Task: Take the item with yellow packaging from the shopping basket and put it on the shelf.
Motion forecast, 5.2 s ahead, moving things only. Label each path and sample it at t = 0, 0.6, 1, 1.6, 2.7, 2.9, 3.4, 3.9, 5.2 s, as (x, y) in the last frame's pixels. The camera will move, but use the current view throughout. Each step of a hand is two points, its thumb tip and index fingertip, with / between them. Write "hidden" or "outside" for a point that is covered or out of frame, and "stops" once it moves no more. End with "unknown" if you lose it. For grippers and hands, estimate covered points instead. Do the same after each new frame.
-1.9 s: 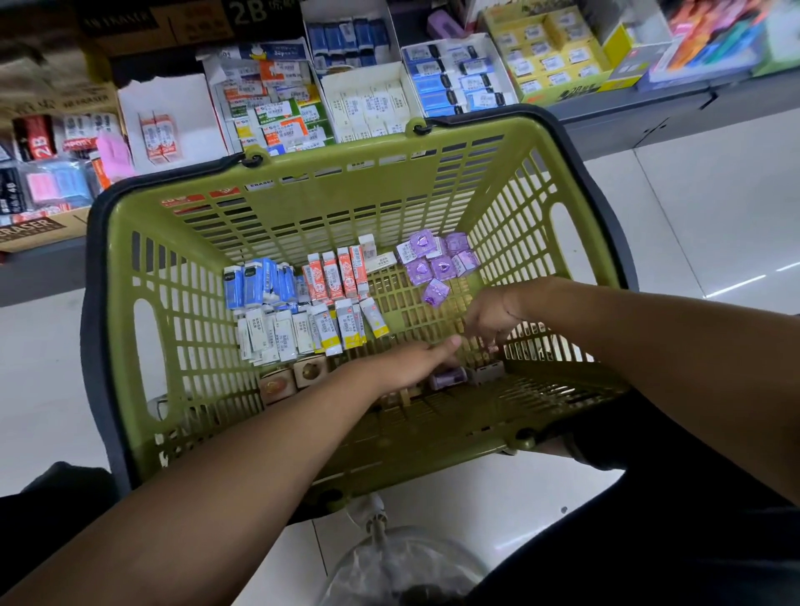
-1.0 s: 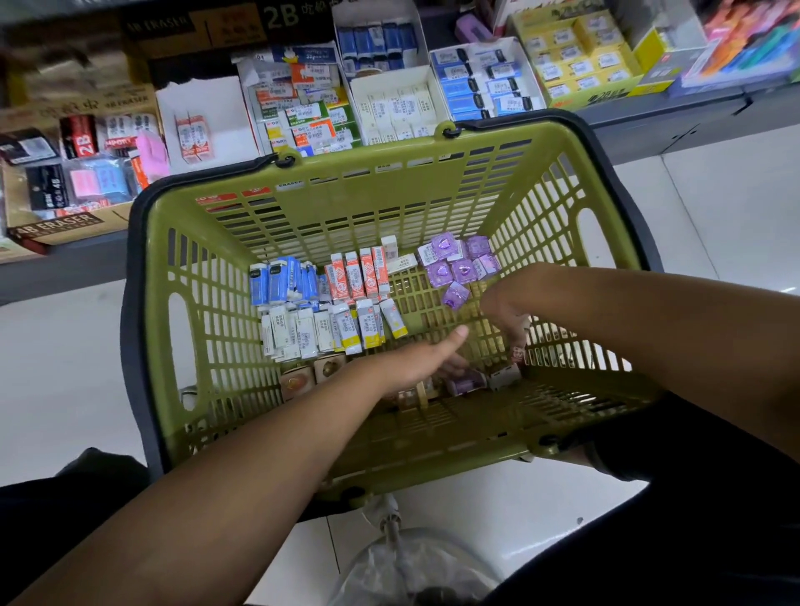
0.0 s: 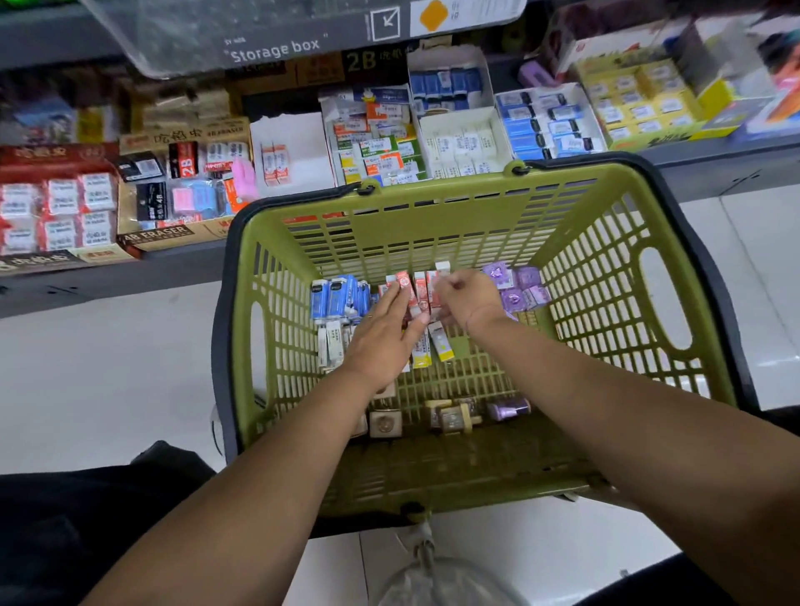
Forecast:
white eraser: (442, 269) (442, 269) (437, 275) (470, 279) (334, 336) (334, 336) hidden hidden hidden
white eraser: (454, 288) (454, 288) (454, 288) (454, 288) (449, 296) (452, 294) (406, 293) (371, 344) (376, 345)
left hand: (423, 314)/(406, 283) (424, 312)/(412, 282) (419, 307)/(406, 281) (416, 305)/(401, 276) (349, 335)/(338, 331) (349, 340)/(340, 334) (332, 350)/(327, 319) (246, 266)/(233, 248) (235, 263)/(234, 263)
right hand: (431, 281)/(437, 290) (465, 286)/(461, 280) (437, 271)/(441, 269) (484, 265)/(480, 265) (457, 306)/(456, 295) (465, 302)/(465, 298) (409, 311)/(416, 313) (362, 355)/(377, 366) (403, 278)/(446, 282)

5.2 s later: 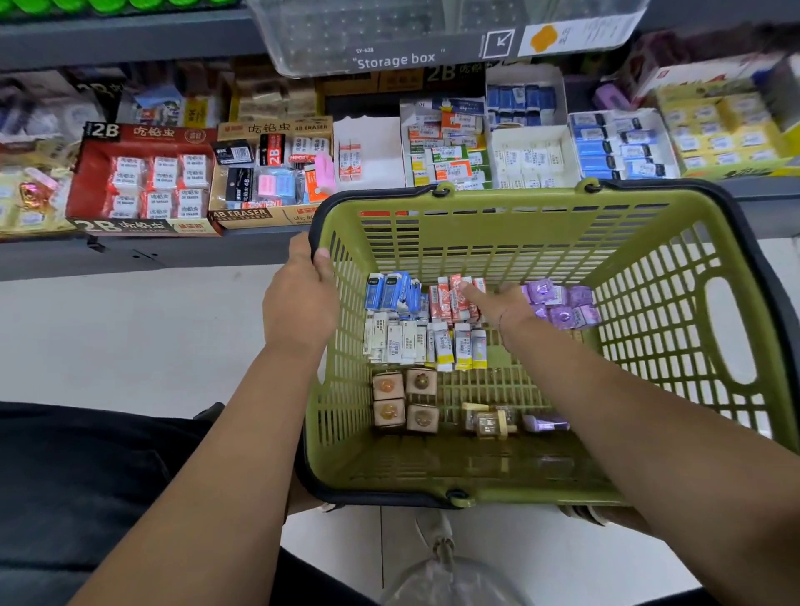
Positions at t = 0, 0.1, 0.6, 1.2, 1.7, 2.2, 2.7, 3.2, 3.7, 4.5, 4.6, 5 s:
yellow and white eraser: hidden hidden hidden hidden (496, 302) (532, 92) (549, 37) outside outside hidden hidden hidden
yellow and white eraser: hidden hidden hidden hidden (479, 305) (505, 102) (497, 47) outside outside outside outside outside
yellow and white eraser: hidden hidden hidden hidden hidden (459, 100) (442, 53) outside outside outside stops
left hand: (314, 247)/(310, 247) (313, 246)/(309, 246) (312, 246)/(308, 246) (314, 245)/(310, 247) (407, 221)/(368, 177) (576, 75)/(564, 112) outside/(568, 24) outside outside outside outside outside
right hand: (456, 281)/(495, 291) (452, 306)/(495, 321) (418, 343)/(472, 343) (430, 338)/(474, 343) (439, 323)/(474, 322) (448, 155)/(495, 105) (566, 42)/(511, 34) outside outside outside outside outside

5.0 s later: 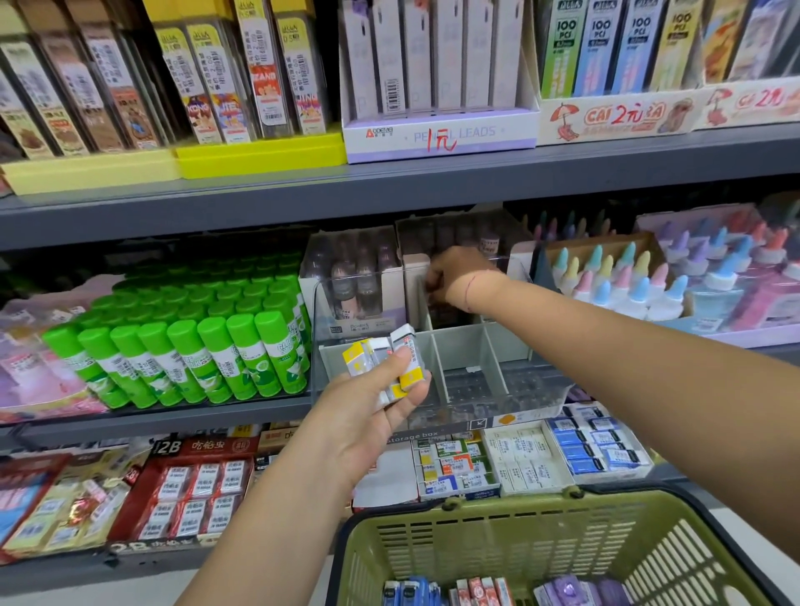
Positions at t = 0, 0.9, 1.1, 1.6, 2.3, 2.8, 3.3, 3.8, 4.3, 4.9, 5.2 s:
yellow and white eraser: (406, 357) (405, 359) (406, 360) (434, 361) (458, 304) (458, 306) hidden hidden hidden (443, 310) (441, 307)
yellow and white eraser: (382, 360) (381, 361) (380, 361) (408, 371) (391, 367) stops
yellow and white eraser: hidden hidden hidden (388, 351) (370, 353) stops
yellow and white eraser: (359, 364) (358, 364) (358, 364) (378, 370) (359, 364) stops
left hand: (413, 355)/(413, 354) (412, 358)/(411, 355) (413, 356)/(412, 355) (435, 370)/(427, 356) (402, 344)/(408, 355) stops
right hand: (432, 292)/(429, 287) (442, 291)/(442, 290) (439, 288)/(437, 288) (424, 343)/(416, 337) (453, 289)/(454, 283) (467, 284)/(463, 281) (426, 264)/(436, 297) (402, 279)/(434, 316) (403, 279)/(434, 321) (431, 301)/(437, 307) (437, 304)/(437, 300)

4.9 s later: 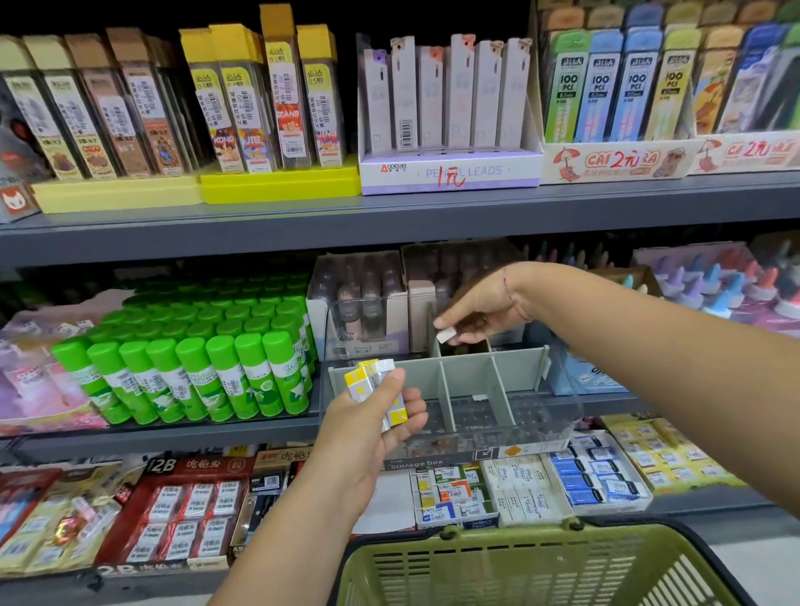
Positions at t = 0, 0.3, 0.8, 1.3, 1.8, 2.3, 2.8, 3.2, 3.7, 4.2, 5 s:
yellow and white eraser: (391, 392) (390, 391) (391, 391) (391, 392) (392, 391) (394, 387) (420, 383) (449, 326) hidden hidden hidden
yellow and white eraser: (372, 376) (372, 375) (371, 375) (372, 376) (372, 375) (374, 373) (388, 379) (381, 384) (394, 383) (410, 381) (464, 330)
yellow and white eraser: (360, 386) (359, 386) (359, 386) (358, 387) (359, 386) (360, 383) (369, 389) (359, 385) (370, 391) (383, 393) (396, 380)
left hand: (403, 370)/(406, 378) (403, 370)/(406, 377) (402, 370)/(406, 379) (402, 370)/(407, 378) (402, 371)/(407, 379) (408, 368)/(412, 375) (423, 377)/(419, 378) (405, 374)/(409, 379) (416, 375)/(414, 380) (424, 385)/(424, 379) (406, 377)/(413, 399)
right hand: (434, 326)/(441, 332) (441, 329)/(440, 325) (436, 330)/(439, 323) (437, 312)/(446, 305) (434, 316)/(442, 309) (435, 313)/(451, 309) (415, 366)/(420, 363) (456, 315)/(456, 307) (439, 328)/(442, 318) (400, 370)/(403, 377) (468, 308)/(462, 303)

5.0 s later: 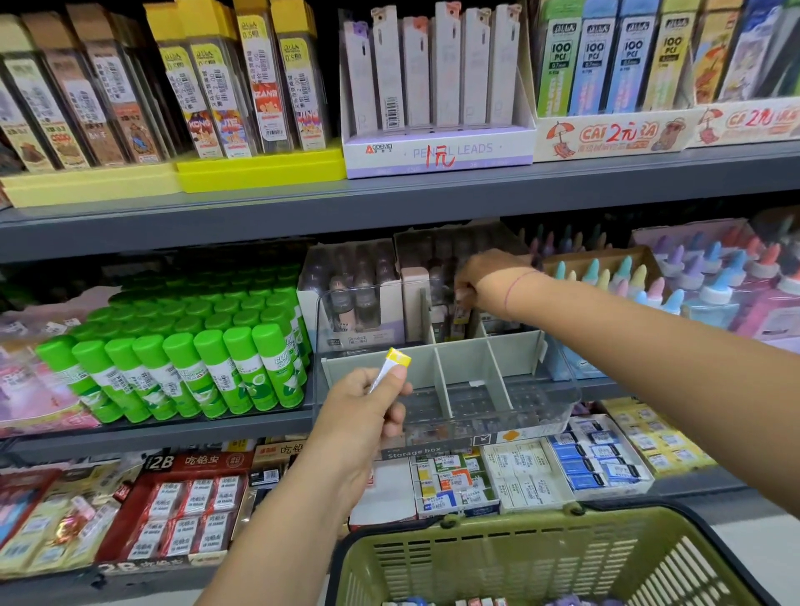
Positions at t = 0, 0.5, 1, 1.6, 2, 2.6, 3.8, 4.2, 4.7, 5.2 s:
yellow and white eraser: (390, 370) (397, 372) (404, 378) (455, 314) (440, 321) hidden hidden hidden hidden hidden
yellow and white eraser: hidden hidden hidden hidden hidden outside outside outside outside (526, 479)
yellow and white eraser: hidden hidden hidden hidden hidden outside outside outside outside (466, 493)
left hand: (400, 367)/(408, 388) (408, 373)/(399, 370) (408, 379)/(393, 359) (430, 424)/(423, 431) (430, 425)/(426, 432) (430, 434)/(424, 418) outside/(334, 542) (371, 605)/(336, 540) (487, 593)/(467, 579) (470, 441)/(486, 440)
right hand: (464, 294)/(457, 289) (467, 290)/(455, 283) (402, 322)/(407, 327) (459, 304)/(462, 294) (435, 319)/(439, 304) (455, 340)/(461, 339) outside outside outside (497, 438)/(469, 455)

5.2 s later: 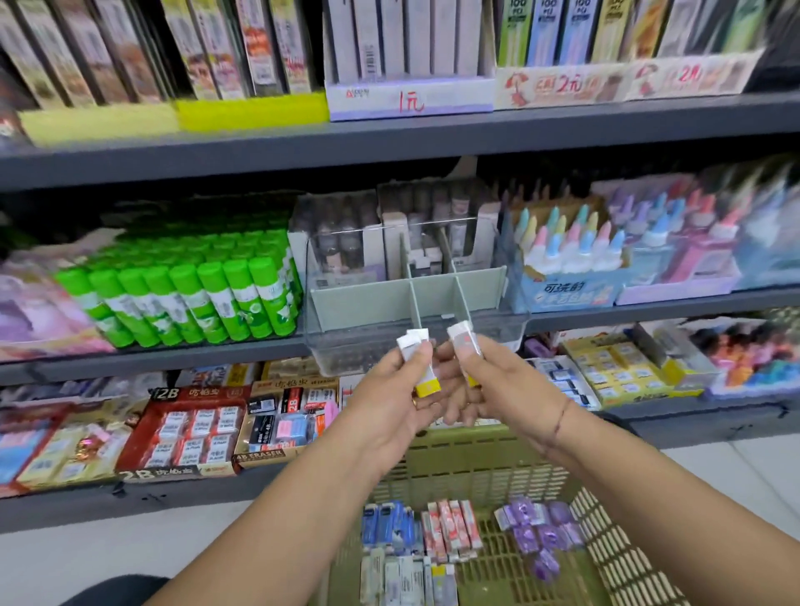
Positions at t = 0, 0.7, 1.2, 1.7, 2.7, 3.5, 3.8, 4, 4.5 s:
yellow and white eraser: (466, 354) (437, 229) (434, 256) (431, 260) hidden hidden hidden hidden hidden
yellow and white eraser: (421, 366) (370, 301) (368, 303) (370, 300) (425, 221) (414, 259) hidden hidden hidden
yellow and white eraser: (408, 345) (364, 295) (361, 294) (366, 293) (362, 301) (372, 300) (386, 296) (407, 273) (437, 262)
left hand: (433, 346)/(446, 346) (378, 295)/(395, 300) (375, 297)/(392, 302) (381, 292)/(397, 302) (370, 293)/(381, 301) (380, 295)/(389, 300) (391, 293)/(398, 297) (394, 299)/(385, 291) (409, 332)/(403, 343)
right hand: (453, 341)/(432, 358) (442, 232)/(440, 233) (435, 249)/(436, 244) (440, 249)/(434, 247) (440, 213)/(441, 206) (414, 266)/(420, 256) (375, 259)/(382, 275) (411, 254)/(410, 252) (431, 255)/(434, 248)

